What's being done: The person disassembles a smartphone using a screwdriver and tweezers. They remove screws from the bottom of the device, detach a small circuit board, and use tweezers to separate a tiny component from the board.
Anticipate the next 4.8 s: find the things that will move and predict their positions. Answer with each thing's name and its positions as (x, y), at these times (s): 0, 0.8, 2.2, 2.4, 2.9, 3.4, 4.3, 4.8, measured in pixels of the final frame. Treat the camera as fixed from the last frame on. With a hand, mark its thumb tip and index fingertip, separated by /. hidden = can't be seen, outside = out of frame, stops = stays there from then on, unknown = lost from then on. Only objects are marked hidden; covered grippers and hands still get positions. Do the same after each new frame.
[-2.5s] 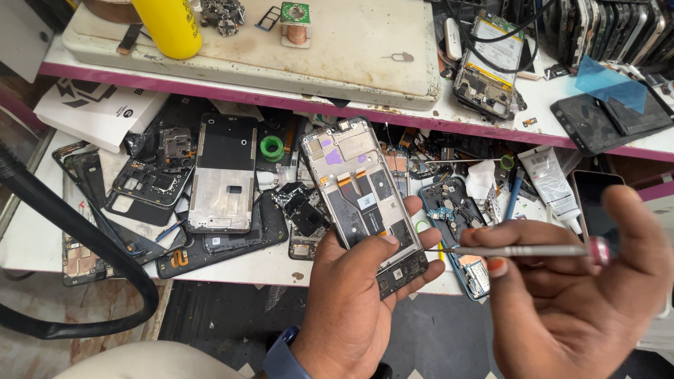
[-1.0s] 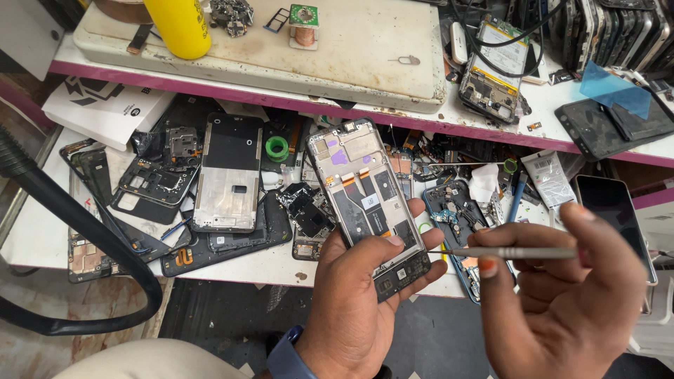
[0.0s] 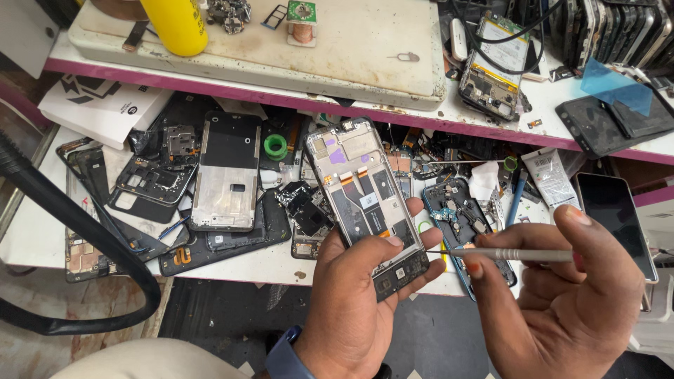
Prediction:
opened smartphone chassis with purple patches: (366, 208) (374, 208) (352, 210) (351, 210) (352, 210) (353, 210) (357, 210) (361, 205)
silver screwdriver with pink cap: hidden hidden (561, 252) (557, 252) (561, 230) stops
black speaker module: hidden hidden (487, 260) (487, 260) (487, 260) (488, 254) (524, 229) (449, 256)
left hand: (387, 239)/(396, 189) (397, 250)/(403, 182) (379, 236)/(385, 192) (379, 239)/(386, 195) (376, 242)/(385, 194) (368, 235)/(384, 193) (363, 222)/(388, 184) (364, 218)/(388, 183)
right hand: (474, 265)/(569, 213) (479, 256)/(555, 206) (534, 260)/(534, 252) (525, 259)/(532, 249) (515, 255)/(517, 239) (485, 262)/(499, 254) (547, 237)/(532, 217) (485, 263)/(468, 261)

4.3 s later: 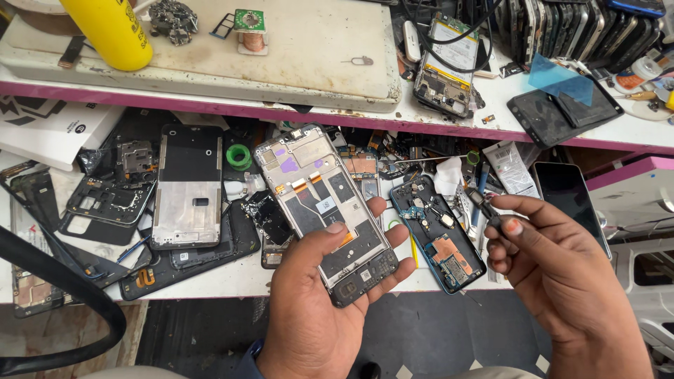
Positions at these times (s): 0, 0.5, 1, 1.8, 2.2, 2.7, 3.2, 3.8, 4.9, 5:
opened smartphone chassis with purple patches: (326, 215) (331, 209) (326, 202) (322, 205) (337, 203) (330, 207) (328, 212) (330, 210) (313, 193) (308, 194)
black speaker module: (492, 219) (423, 251) (387, 260) (488, 234) (384, 274) (509, 233) (478, 259) hidden (470, 253) (470, 253)
black plastic bottom cover: (365, 277) (371, 271) (359, 276) (366, 266) (362, 285) (373, 269) (371, 273) (369, 277) (353, 268) (354, 269)
left hand: (332, 226)/(357, 186) (333, 222)/(357, 184) (331, 218)/(356, 187) (302, 206)/(347, 178) (313, 210)/(359, 178) (306, 215)/(351, 188) (305, 216)/(352, 190) (310, 214)/(355, 188) (317, 204)/(355, 184) (307, 204)/(350, 184)
right hand: (513, 224)/(498, 206) (457, 255)/(441, 255) (427, 269)/(404, 263) (505, 242)/(494, 225) (415, 288)/(399, 273) (523, 242)/(516, 236) (488, 260)/(488, 266) (445, 268)/(440, 253) (366, 295)/(368, 279) (408, 266)/(409, 247)

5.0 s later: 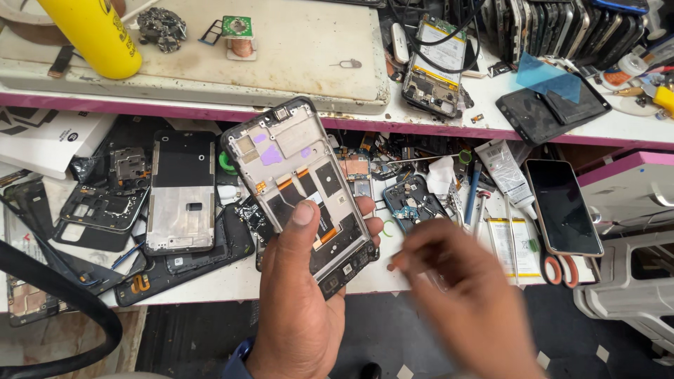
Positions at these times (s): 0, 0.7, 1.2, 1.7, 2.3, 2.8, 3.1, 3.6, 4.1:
opened smartphone chassis with purple patches: (301, 197) (314, 206) (331, 204) (321, 201) (337, 206) (350, 209) (320, 211) (289, 196) (321, 192)
silver screwdriver with pink cap: (511, 238) (511, 238) (508, 217) hidden (465, 235) (452, 226) (442, 222) (502, 232) (507, 236)
black plastic bottom cover: (349, 270) (359, 278) (374, 287) (369, 278) (373, 285) (390, 311) hidden hidden hidden
small blue circuit board: hidden hidden hidden hidden hidden (391, 289) (368, 266) (346, 250) (367, 271)
left hand: (299, 206)/(343, 185) (311, 206)/(348, 176) (312, 213)/(372, 187) (304, 211)/(359, 185) (349, 221)/(383, 206) (390, 261)/(398, 218) (357, 241)/(360, 198) (329, 217)/(335, 179) (347, 226)/(361, 187)
right hand: (402, 265)/(404, 246) (489, 231)/(498, 221) (506, 229)/(517, 208) (504, 244)/(493, 229) (469, 239)/(463, 227) (467, 232)/(442, 228) (468, 224)/(452, 217) (508, 238)/(520, 235) (491, 241)/(506, 234)

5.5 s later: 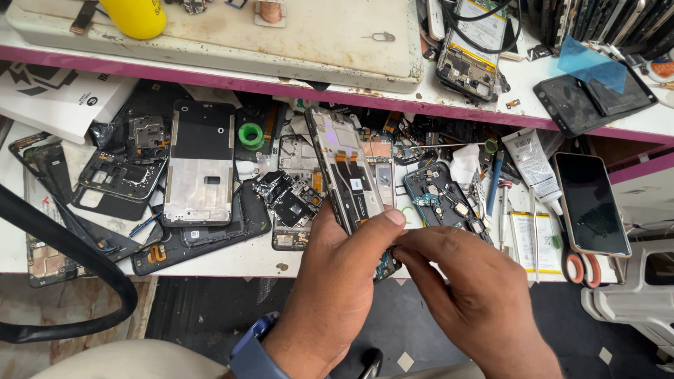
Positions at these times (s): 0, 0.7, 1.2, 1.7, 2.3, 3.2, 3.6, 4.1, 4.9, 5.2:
opened smartphone chassis with purple patches: (352, 187) (350, 188) (350, 186) (352, 198) (355, 218) (353, 193) (358, 187) (348, 188) (364, 189) (366, 189)
small blue circuit board: (385, 265) (384, 267) (383, 267) (386, 268) (384, 253) (387, 267) (391, 269) (387, 262) (407, 270) (413, 276)
left hand: (390, 215)/(399, 206) (382, 201)/(398, 190) (379, 198)/(397, 198) (371, 195)/(394, 190) (330, 182)/(374, 196) (351, 183)/(392, 186) (361, 177)/(404, 208) (376, 201)/(387, 187) (388, 203)/(408, 195) (401, 216)/(410, 186)
right hand: (405, 258)/(405, 237) (398, 266)/(390, 241) (399, 264)/(390, 241) (402, 265)/(393, 245) (420, 251)/(419, 238) (400, 277)/(403, 245) (395, 286)/(398, 250) (505, 212)/(509, 196) (503, 280)/(514, 255) (506, 277)/(532, 281)

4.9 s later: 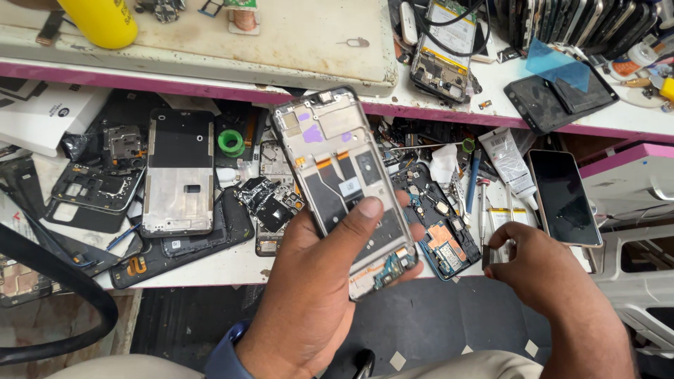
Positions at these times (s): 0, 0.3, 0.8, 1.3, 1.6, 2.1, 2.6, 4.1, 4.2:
opened smartphone chassis with purple patches: (345, 192) (347, 191) (327, 179) (326, 174) (338, 175) (340, 184) (333, 181) (343, 183) (345, 183)
small flat metal pry blade: (489, 257) (490, 264) (493, 247) (447, 242) (434, 245) (431, 255) (436, 240) (433, 235) (432, 236)
small blue circuit board: (391, 270) (396, 275) (390, 260) (391, 255) (392, 254) (396, 264) stops
left hand: (369, 204)/(389, 196) (382, 217)/(390, 187) (375, 220)/(381, 178) (379, 223)/(381, 177) (386, 224)/(390, 181) (381, 218)/(394, 188) (374, 214)/(380, 176) (384, 217)/(392, 186) (387, 218)/(392, 186)
right hand: (487, 274)/(497, 249) (490, 272)/(514, 274) (492, 260)/(484, 231) (448, 260)/(453, 240) (442, 260)/(443, 240) (448, 258)/(437, 246) (453, 247)/(449, 231) (452, 243)/(447, 233) (448, 246)/(445, 235)

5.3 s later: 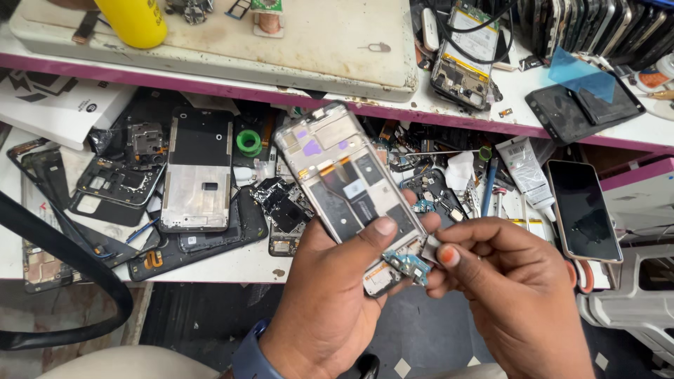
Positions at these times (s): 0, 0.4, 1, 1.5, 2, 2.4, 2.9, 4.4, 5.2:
opened smartphone chassis with purple patches: (352, 197) (332, 195) (347, 202) (368, 216) (334, 211) (257, 153) (270, 151) stops
small flat metal pry blade: (433, 249) hidden hidden hidden hidden hidden hidden hidden (500, 230)
small blue circuit board: (409, 266) (388, 255) (442, 251) (511, 208) (521, 198) (489, 206) (463, 234) (414, 240) (375, 221)
left hand: (385, 221)/(385, 175) (369, 217)/(369, 173) (374, 224)/(380, 192) (391, 242)/(395, 209) (356, 224)/(334, 198) (263, 177)/(225, 150) (409, 254)/(414, 210) (406, 259)/(407, 238) (377, 234)/(371, 214)
right hand: (455, 250)/(446, 237) (412, 281)/(408, 248) (431, 260)/(430, 248) (517, 215)/(512, 211) (527, 209)/(518, 210) (494, 221)/(486, 215) (460, 246)/(471, 228) (477, 231)/(475, 216) (526, 213)/(526, 211)

